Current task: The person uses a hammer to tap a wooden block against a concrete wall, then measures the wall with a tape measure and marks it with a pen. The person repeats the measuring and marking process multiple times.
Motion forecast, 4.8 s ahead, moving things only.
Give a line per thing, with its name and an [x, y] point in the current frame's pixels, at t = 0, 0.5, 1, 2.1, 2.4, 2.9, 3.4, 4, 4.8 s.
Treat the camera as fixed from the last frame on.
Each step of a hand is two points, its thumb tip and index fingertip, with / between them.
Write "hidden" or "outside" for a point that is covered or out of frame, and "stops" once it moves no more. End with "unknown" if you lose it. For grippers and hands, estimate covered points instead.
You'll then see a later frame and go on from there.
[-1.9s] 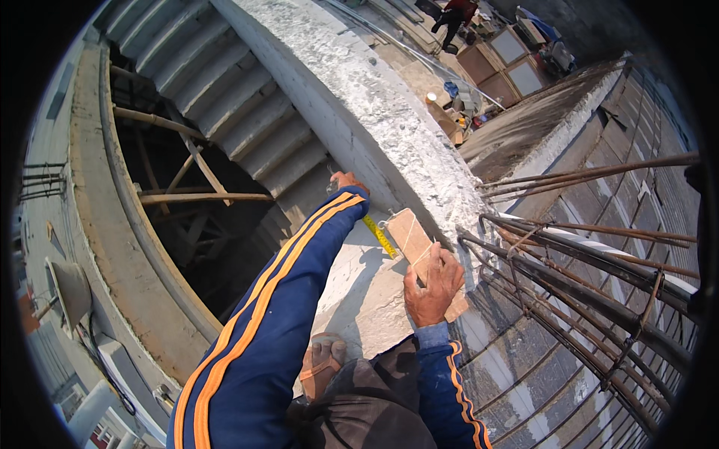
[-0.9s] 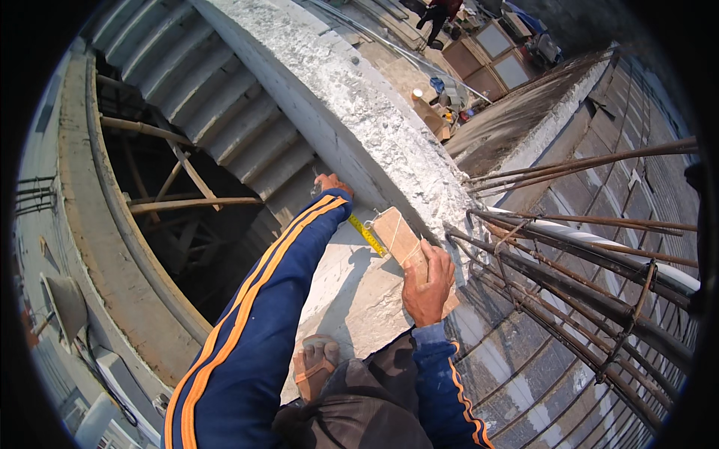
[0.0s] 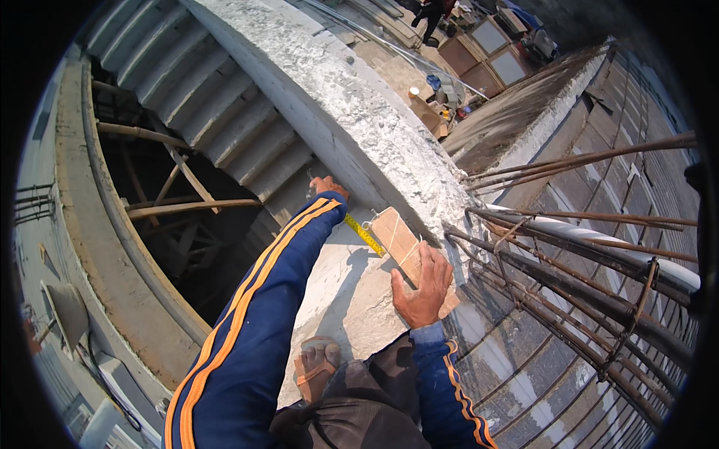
red tape measure with yellow blade: [355, 227] [360, 227] [357, 225] [302, 274] [356, 262] [373, 253] [373, 245] [367, 247] [367, 243]
left hand: [338, 209]/[336, 201] [340, 203]/[339, 199] [340, 202]/[338, 197] [280, 256]/[274, 248] [335, 243]/[326, 228] [362, 239]/[348, 215] [365, 233]/[349, 209] [358, 237]/[336, 207] [359, 232]/[337, 200]
right hand: [398, 274]/[425, 244] [397, 275]/[424, 243] [396, 274]/[423, 244] [379, 319]/[394, 301] [398, 316]/[412, 298] [402, 305]/[420, 293] [406, 294]/[420, 289] [400, 295]/[411, 291] [400, 290]/[412, 286]

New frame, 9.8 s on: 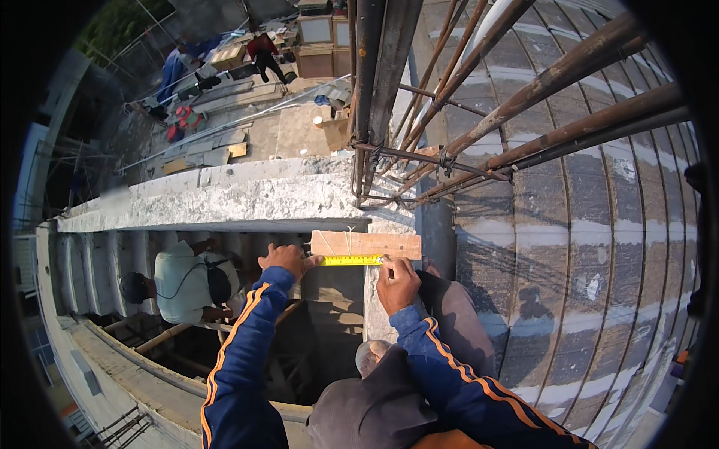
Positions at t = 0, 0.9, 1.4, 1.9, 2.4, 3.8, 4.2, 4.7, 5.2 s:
red tape measure with yellow blade: [336, 260] [332, 360] [365, 417] outside outside outside outside outside outside
black pen: hidden hidden hidden hidden hidden outside [398, 345] [400, 388] [437, 410]
left hand: [323, 260]/[298, 261] [338, 354]/[344, 349] [352, 402]/[353, 386] outside [289, 445]/[269, 447] outside outside [270, 446]/[254, 428] [406, 414]/[404, 400]
right hand: [385, 262]/[386, 266] [382, 287]/[382, 286] [396, 354]/[386, 353] [400, 282]/[394, 272] [316, 375]/[311, 365] [195, 444]/[196, 436] [396, 338]/[391, 339] [376, 402]/[390, 395] [412, 423]/[425, 422]

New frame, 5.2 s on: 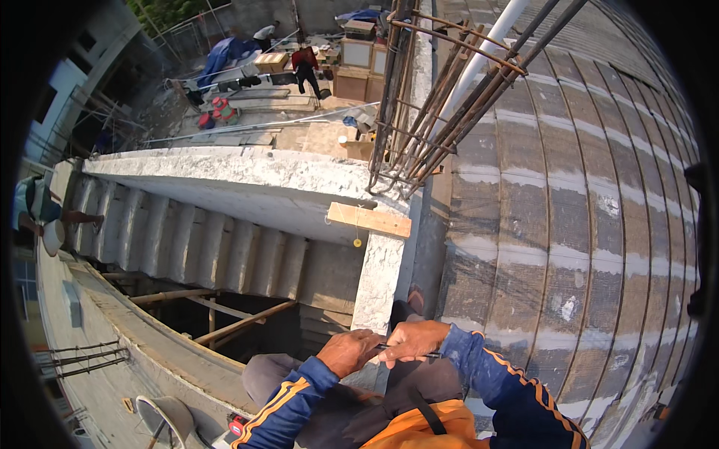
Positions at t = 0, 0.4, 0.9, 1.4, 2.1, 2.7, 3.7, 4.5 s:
black pen: [407, 351] [394, 303] [439, 233] [409, 221] [407, 223] [407, 227] [421, 224] [403, 227]
left hand: [379, 351]/[379, 339] [388, 325]/[378, 329] [376, 309]/[376, 330] [381, 313]/[377, 335] [388, 317]/[387, 336] [389, 317]/[387, 337] [367, 312]/[370, 328] [378, 321]/[380, 335]
right hand: [384, 354]/[395, 365] [386, 308]/[378, 314] [425, 232]/[425, 231] [391, 230]/[394, 227] [390, 228]/[393, 227] [389, 230]/[392, 228] [405, 222]/[407, 220] [386, 229]/[389, 229]

